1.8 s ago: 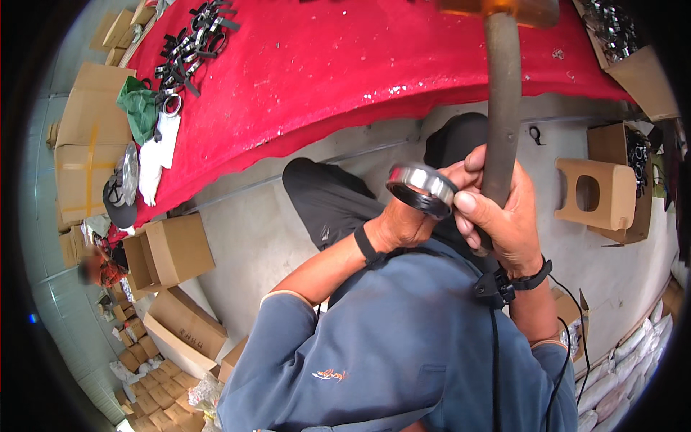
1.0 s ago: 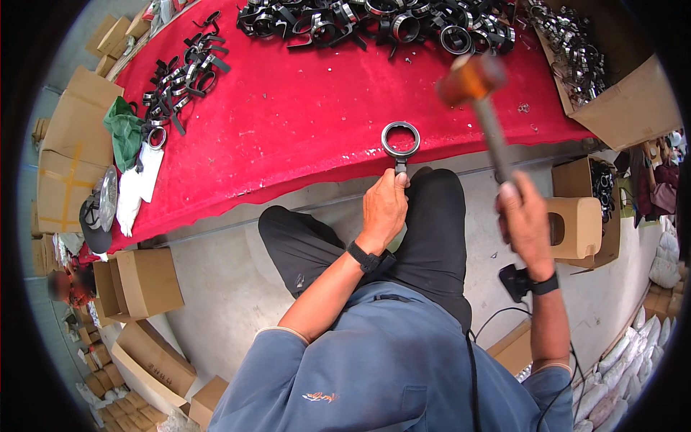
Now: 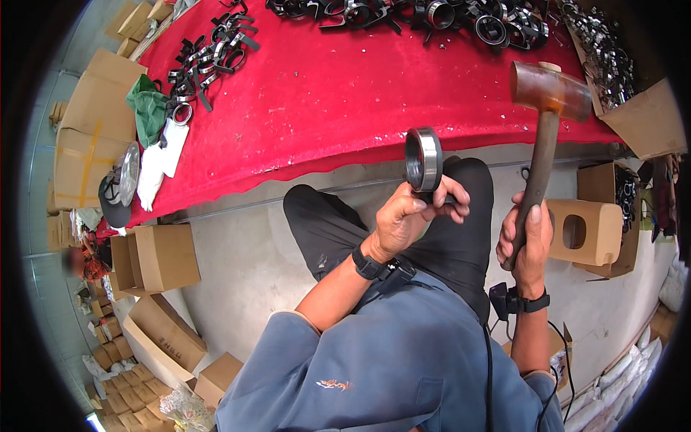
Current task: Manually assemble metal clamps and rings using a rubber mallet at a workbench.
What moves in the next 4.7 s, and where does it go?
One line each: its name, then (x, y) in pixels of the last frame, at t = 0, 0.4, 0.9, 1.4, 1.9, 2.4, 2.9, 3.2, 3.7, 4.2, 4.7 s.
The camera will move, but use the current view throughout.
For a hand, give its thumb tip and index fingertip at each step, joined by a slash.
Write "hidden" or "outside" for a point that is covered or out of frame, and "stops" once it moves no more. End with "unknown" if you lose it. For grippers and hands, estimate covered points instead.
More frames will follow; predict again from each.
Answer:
amber rubber mallet: (545, 135) (538, 121) (513, 140) (518, 117) (470, 108) (458, 54) (514, 90) (489, 83) (487, 90) (512, 120) (529, 152)
black clamp with steel ring: (423, 162) (440, 186) (452, 233) (463, 205) (425, 132) (420, 131) (442, 185) (443, 212) (444, 208) (223, 62) hidden
left hand: (420, 202)/(434, 203) (424, 230)/(443, 219) (420, 222)/(423, 204) (433, 226)/(426, 208) (414, 156)/(410, 165) (408, 160)/(404, 163) (414, 188)/(414, 177) (439, 214)/(445, 199) (430, 234)/(458, 222) (221, 91)/(235, 100) (343, 28)/(330, 26)
right hand: (538, 204)/(514, 199) (529, 209)/(503, 197) (482, 243)/(484, 210) (495, 192)/(496, 174) (508, 177)/(512, 140) (496, 128)/(495, 102) (500, 180)/(499, 156) (476, 208)/(475, 157) (464, 208)/(472, 156) (492, 218)/(499, 183) (504, 231)/(512, 204)

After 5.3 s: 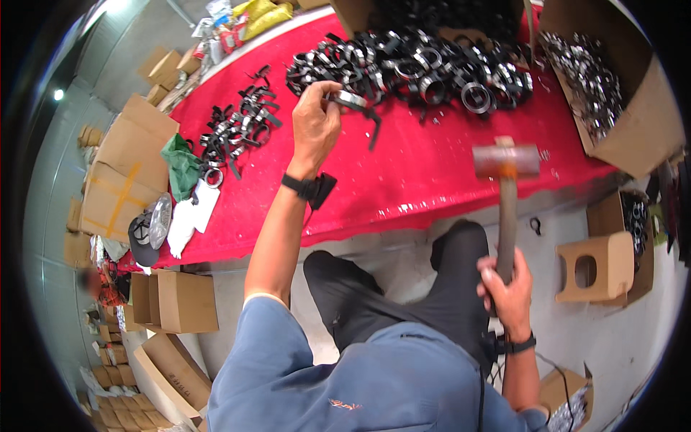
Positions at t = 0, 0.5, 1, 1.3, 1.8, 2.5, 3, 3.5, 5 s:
amber rubber mallet: (507, 194) (463, 180) (443, 167) (475, 213) (547, 195) (426, 78) (470, 129) (476, 170) (437, 171)
black clamp with steel ring: (352, 104) (430, 228) (414, 194) (416, 196) (421, 192) (424, 194) (427, 199) (451, 257) (409, 259)
left hand: (329, 100)/(331, 88) (421, 232)/(419, 199) (418, 228)/(423, 225) (421, 222)/(426, 226) (425, 219)/(429, 227) (427, 224)/(424, 232) (425, 230)/(427, 229) (438, 273)/(445, 260) (393, 290)/(417, 308)
right hand: (485, 269)/(493, 247) (444, 246)/(449, 229) (430, 220)/(438, 210) (469, 274)/(484, 248) (494, 266)/(511, 239) (484, 167)/(483, 122) (493, 202)/(497, 184) (466, 270)/(474, 219) (427, 256)/(437, 215)

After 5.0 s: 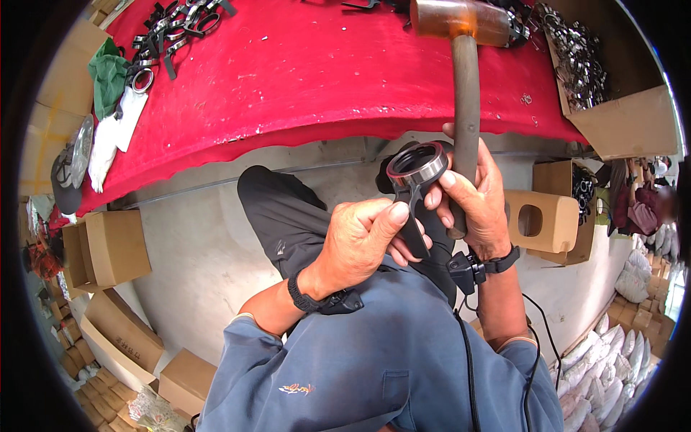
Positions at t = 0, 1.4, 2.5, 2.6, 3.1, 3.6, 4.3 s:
amber rubber mallet: (465, 76) (449, 142) (454, 146) (453, 135) (511, 102) outside (501, 128)
black clamp with steel ring: (417, 170) (339, 52) (397, 101) (398, 101) (401, 100) (405, 104) (410, 128)
left hand: (403, 205)/(419, 232) (349, 69)/(349, 75) (401, 133)/(402, 140) (401, 133)/(401, 141) (406, 133)/(403, 142) (409, 137)/(401, 146) (397, 161)/(398, 140)
right hand: (442, 168)/(445, 126) (437, 209)/(438, 190) (452, 204)/(459, 187) (461, 196)/(471, 179) (492, 176)/(508, 161) (537, 103)/(538, 61) (484, 183)/(474, 178)

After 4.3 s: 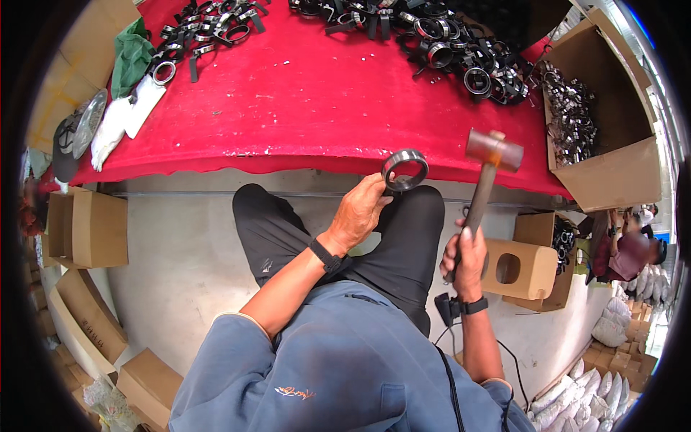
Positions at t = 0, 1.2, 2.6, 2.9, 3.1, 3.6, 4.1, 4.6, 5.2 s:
amber rubber mallet: (487, 178) (463, 202) (457, 201) (525, 171) (452, 191) (427, 145) (472, 95) (515, 156) (496, 165)
black clamp with steel ring: (405, 171) (211, 7) hidden hidden hidden hidden hidden hidden hidden
black clamp with steel ring: hidden hidden (409, 149) (408, 148) (411, 145) (412, 157) (403, 151) (442, 240) (424, 226)
left hand: (389, 199)/(393, 180) (210, 29)/(207, 41) (408, 177)/(402, 185) (408, 177)/(402, 186) (415, 177)/(409, 187) (411, 174)/(403, 183) (400, 182)/(392, 188) (421, 224)/(435, 211) (427, 238)/(436, 243)
right hand: (466, 227)/(457, 222) (443, 243)/(438, 243) (445, 250)/(443, 241) (495, 235)/(502, 226) (444, 237)/(457, 228) (463, 200)/(476, 195) (486, 152)/(488, 167) (493, 223)/(473, 211) (463, 233)/(453, 226)

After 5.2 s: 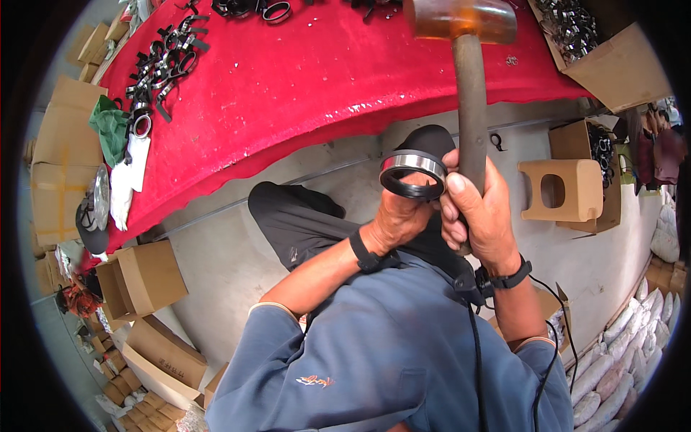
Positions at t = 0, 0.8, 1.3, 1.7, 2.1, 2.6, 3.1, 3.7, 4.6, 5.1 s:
amber rubber mallet: (470, 76) (476, 97) (489, 88) (502, 56) (483, 47) (473, 34) (462, 30) (442, 70) (573, 61) (521, 16)
black clamp with steel ring: (412, 175) (166, 50) hidden hidden hidden hidden hidden hidden hidden hidden
black clamp with steel ring: hidden hidden hidden hidden hidden outside outside (367, 92) (383, 92) (392, 90)
left hand: (425, 187)/(439, 189) (180, 71)/(187, 85) outside outside outside outside outside (369, 116)/(374, 120) (394, 117)/(396, 132) (401, 118)/(400, 132)
right hand: (453, 173)/(445, 166) (462, 172)/(464, 169) (463, 154)/(470, 151) (470, 93)/(476, 99) (465, 92)/(467, 94) (457, 79)/(457, 81) (448, 75)/(448, 76) (449, 138)/(452, 135) (505, 146)/(514, 131) (507, 124)/(516, 101)

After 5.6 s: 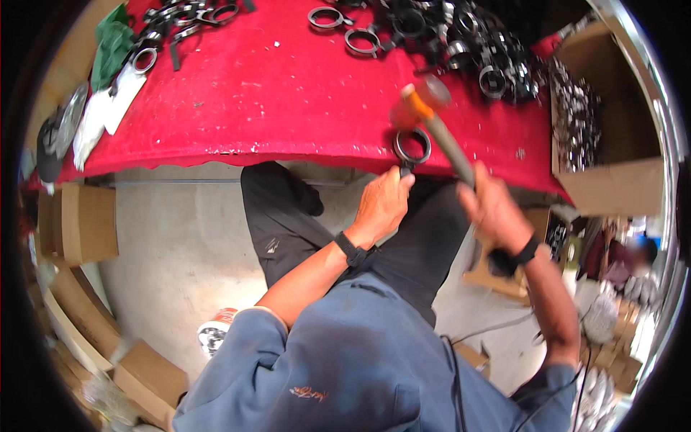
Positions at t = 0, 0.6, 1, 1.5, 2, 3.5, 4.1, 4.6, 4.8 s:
amber rubber mallet: (437, 130) (434, 151) (460, 156) (491, 167) (452, 157) (466, 163) (469, 174) (484, 181) (484, 180)
black clamp with steel ring: (411, 148) (404, 154) (408, 147) (373, 158) (330, 98) hidden hidden hidden hidden
black clamp with steel ring: (326, 18) (326, 18) (326, 18) (326, 18) (326, 18) (324, 46) (391, 81) stops
left hand: (407, 177)/(395, 186) (405, 177)/(393, 187) (403, 175)/(392, 185) (341, 177)/(346, 210) (300, 119)/(308, 143) (314, 79)/(315, 83) (357, 68)/(344, 62) outside outside
right hand: (471, 185)/(482, 184) (474, 211)/(487, 199) (472, 208)/(480, 211) (469, 213)/(465, 217) (444, 203)/(448, 212) (451, 206)/(451, 214) (456, 213)/(457, 221) (463, 212)/(461, 220) (464, 212)/(462, 220)

